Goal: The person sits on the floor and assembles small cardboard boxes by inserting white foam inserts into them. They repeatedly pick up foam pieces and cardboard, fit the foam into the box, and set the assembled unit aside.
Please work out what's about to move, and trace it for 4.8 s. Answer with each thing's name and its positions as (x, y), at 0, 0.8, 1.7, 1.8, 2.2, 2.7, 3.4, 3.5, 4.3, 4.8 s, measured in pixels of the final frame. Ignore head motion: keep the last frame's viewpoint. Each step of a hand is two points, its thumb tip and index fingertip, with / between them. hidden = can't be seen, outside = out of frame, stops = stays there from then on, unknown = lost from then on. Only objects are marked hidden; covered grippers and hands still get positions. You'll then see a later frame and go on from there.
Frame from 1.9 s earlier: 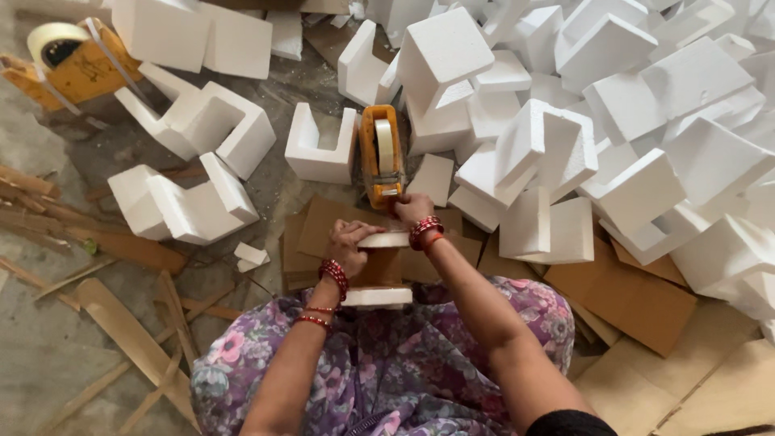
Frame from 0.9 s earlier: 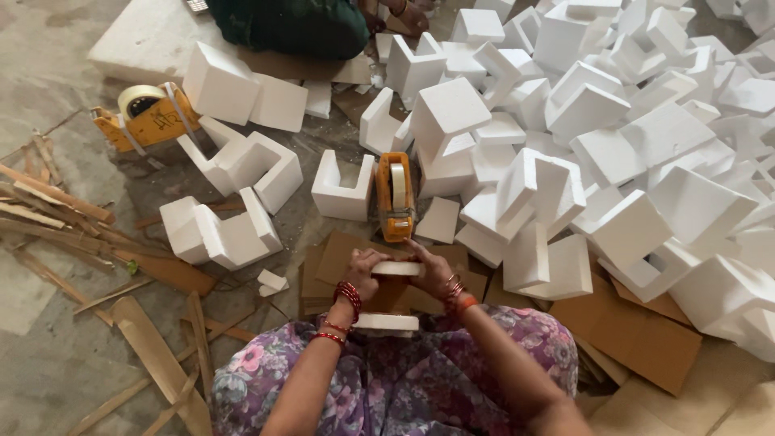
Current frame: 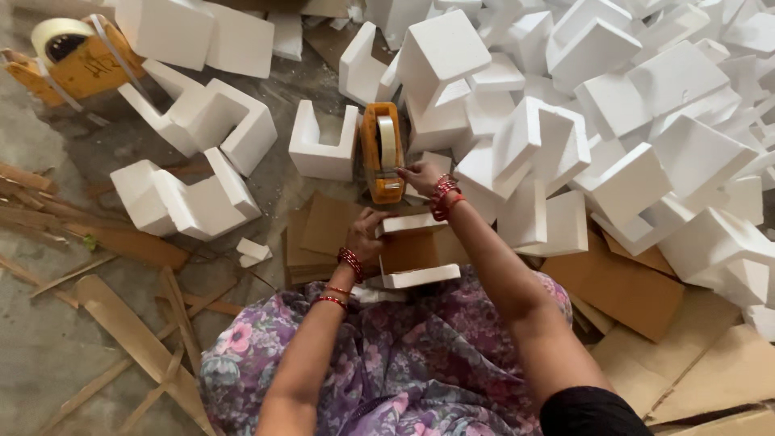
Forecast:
white foam insert wrapped in cardboard: (414, 248) (418, 248) (410, 253) (413, 254) (418, 257) (416, 260) (421, 263) (422, 264) (399, 249) (410, 241)
left hand: (390, 237)/(393, 214) (388, 234)/(401, 213) (397, 238)/(396, 219) (399, 235)/(397, 220) (403, 243)/(400, 227) (403, 241)/(397, 226) (405, 244)/(397, 224) (403, 247)/(394, 229) (379, 240)/(378, 219) (392, 226)/(387, 210)
right hand: (400, 173)/(405, 177) (409, 249)/(410, 251) (404, 251)/(402, 243) (408, 237)/(406, 236) (390, 193)/(390, 201) (393, 206)/(402, 208) (406, 224)/(413, 209) (402, 225)/(407, 203) (434, 221)/(434, 202) (402, 170)/(406, 179)

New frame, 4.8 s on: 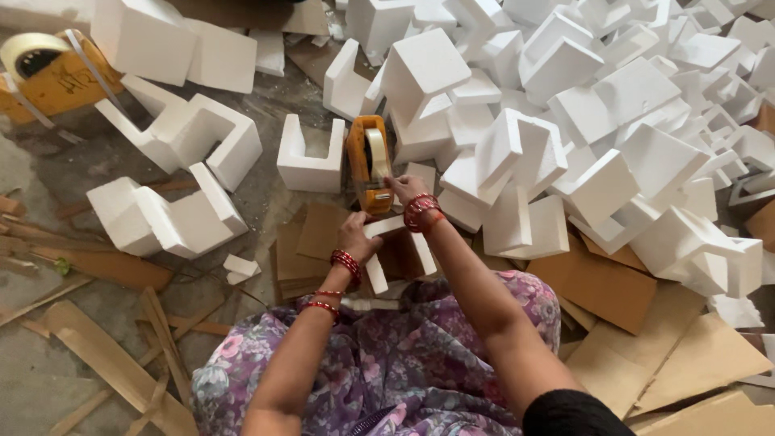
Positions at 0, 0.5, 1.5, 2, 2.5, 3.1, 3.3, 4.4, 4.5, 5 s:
white foam insert wrapped in cardboard: (397, 251) (397, 248) (390, 257) (400, 268) (399, 267) (388, 294) (384, 306) (385, 325) (382, 325) (504, 220)
left hand: (378, 237)/(373, 221) (381, 236)/(378, 220) (379, 246)/(381, 229) (382, 255)/(378, 240) (381, 254)/(375, 238) (386, 304)/(386, 295) (393, 329)/(392, 329) (378, 314)/(370, 305) (378, 310)/(371, 303) (327, 277)/(319, 267)
right hand: (386, 180)/(391, 189) (401, 254)/(405, 246) (390, 252)/(393, 255) (380, 199)/(377, 203) (380, 198)/(380, 204) (373, 262)/(379, 259) (367, 274)/(371, 256) (375, 297)/(367, 271) (374, 294)/(370, 282) (510, 246)/(509, 216)

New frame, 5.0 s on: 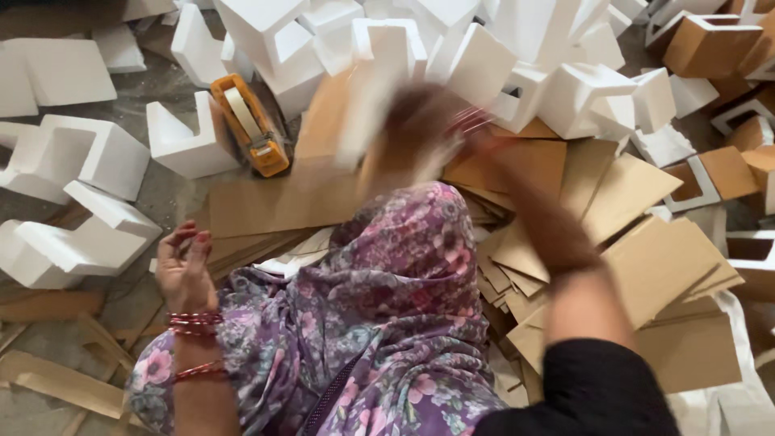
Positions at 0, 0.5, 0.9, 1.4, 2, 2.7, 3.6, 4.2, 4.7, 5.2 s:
white U-shaped foam insert: (390, 55) (390, 55) (383, 39) (321, 159) (309, 164) (270, 194) (261, 207) (262, 203) (259, 206) (261, 220)
flat brown cardboard sheet: (291, 201) (291, 201) (300, 214) (280, 217) (272, 223) (285, 213) (293, 212) stops
left hand: (205, 242)/(193, 236) (239, 225)/(231, 209) (282, 234)/(283, 186) (250, 229)/(218, 198) (213, 252)/(185, 248) (204, 252)/(178, 233) (245, 222)/(219, 207) (248, 218)/(223, 205) (231, 235)/(222, 230) (268, 263)/(248, 193)
right hand: (368, 152)/(354, 122) (429, 85)/(452, 55) (416, 40)/(430, 47) (335, 144)/(347, 117) (282, 191)/(285, 144) (232, 222)/(245, 189) (283, 194)/(279, 196) (295, 179)/(305, 179) (285, 191)/(274, 172) (255, 193)/(238, 188)

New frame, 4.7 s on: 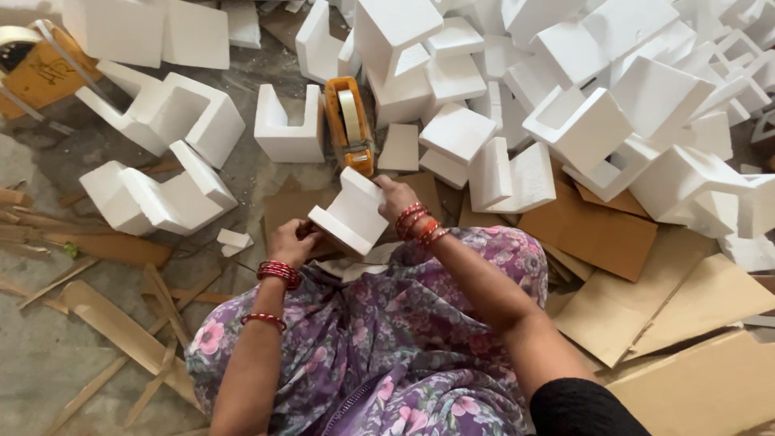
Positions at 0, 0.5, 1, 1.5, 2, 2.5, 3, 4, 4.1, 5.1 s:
white U-shaped foam insert: (352, 211) (354, 227) (363, 225) (358, 223) (357, 218) (324, 228) (360, 237) (362, 226) stops
orange-brown creased cardboard sheet: (590, 231) (590, 231) (601, 236) (586, 247) (475, 163) (357, 201) (356, 234) (362, 243) (360, 239) (356, 245)
left hand: (320, 231)/(311, 223) (352, 271)/(355, 200) (349, 274)/(355, 208) (345, 273)/(351, 207) (350, 260)/(348, 195) (337, 242)/(321, 189) (331, 213)/(324, 200) (343, 201)/(339, 183) (342, 201)/(339, 184) (341, 209)/(350, 192)
right hand: (381, 204)/(375, 183) (352, 198)/(338, 189) (573, 239)/(582, 211) (576, 258)/(594, 227) (487, 181)/(483, 172) (370, 206)/(372, 198) (375, 216)/(369, 210) (378, 216)/(389, 218) (380, 211)/(390, 209) (368, 150)/(376, 160)

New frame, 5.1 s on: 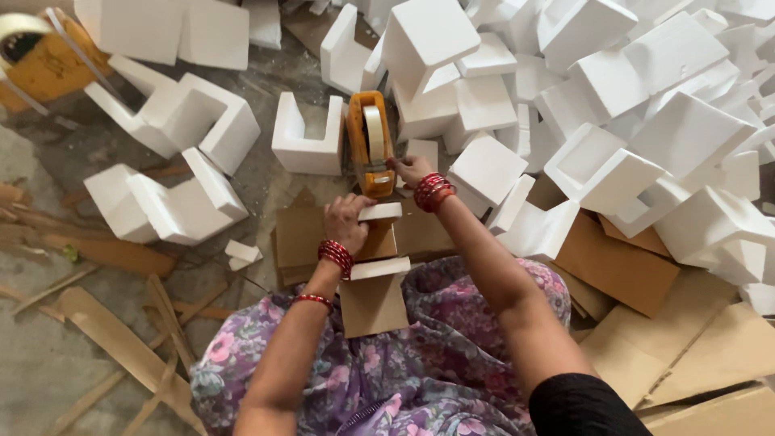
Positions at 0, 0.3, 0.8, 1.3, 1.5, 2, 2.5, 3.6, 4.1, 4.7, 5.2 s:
white U-shaped foam insert: (379, 240) (381, 241) (378, 238) (380, 238) (381, 239) (381, 247) (382, 249) (384, 251) (386, 249) (391, 243) (398, 237)
orange-brown creased cardboard sheet: (375, 260) (377, 261) (374, 260) (377, 258) (377, 260) (378, 266) (377, 266) (377, 272) (383, 267) (389, 258) (397, 256)
left hand: (361, 221)/(371, 204) (362, 222)/(371, 205) (359, 222)/(379, 202) (362, 219)/(378, 201) (362, 222)/(379, 204) (360, 226)/(377, 207) (363, 231)/(376, 215) (360, 226)/(375, 213) (344, 238)/(358, 214) (345, 219)/(353, 199) (353, 211)/(360, 209)
right hand: (389, 159)/(395, 168) (379, 162)/(384, 170) (398, 232)/(398, 236) (388, 229)/(395, 224) (386, 218)/(402, 209) (394, 184)/(397, 192) (376, 181)/(379, 187) (390, 231)/(395, 200) (397, 227)/(399, 217) (446, 292)/(456, 293) (465, 266)/(466, 264)

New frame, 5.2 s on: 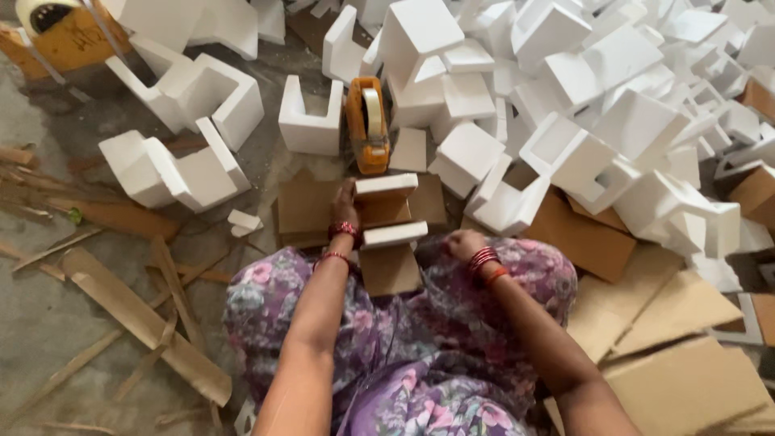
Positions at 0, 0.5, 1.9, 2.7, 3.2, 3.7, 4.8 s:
white U-shaped foam insert: (390, 211) (384, 218) (387, 195) (391, 202) (392, 206) (385, 214) (398, 223)
orange-brown creased cardboard sheet: (389, 228) (381, 234) (382, 211) (381, 218) (383, 220) (380, 232) (390, 237)
left hand: (351, 184)/(357, 185) (357, 199)/(355, 178) (375, 178)/(371, 159) (378, 182)/(374, 165) (367, 190)/(379, 171) (375, 194)/(375, 177) (384, 211)/(383, 198)
right hand: (449, 239)/(449, 239) (397, 210)/(395, 198) (376, 141)/(379, 150) (383, 203)/(383, 210) (381, 214)/(380, 217) (373, 211)/(372, 207) (385, 173)/(386, 175)

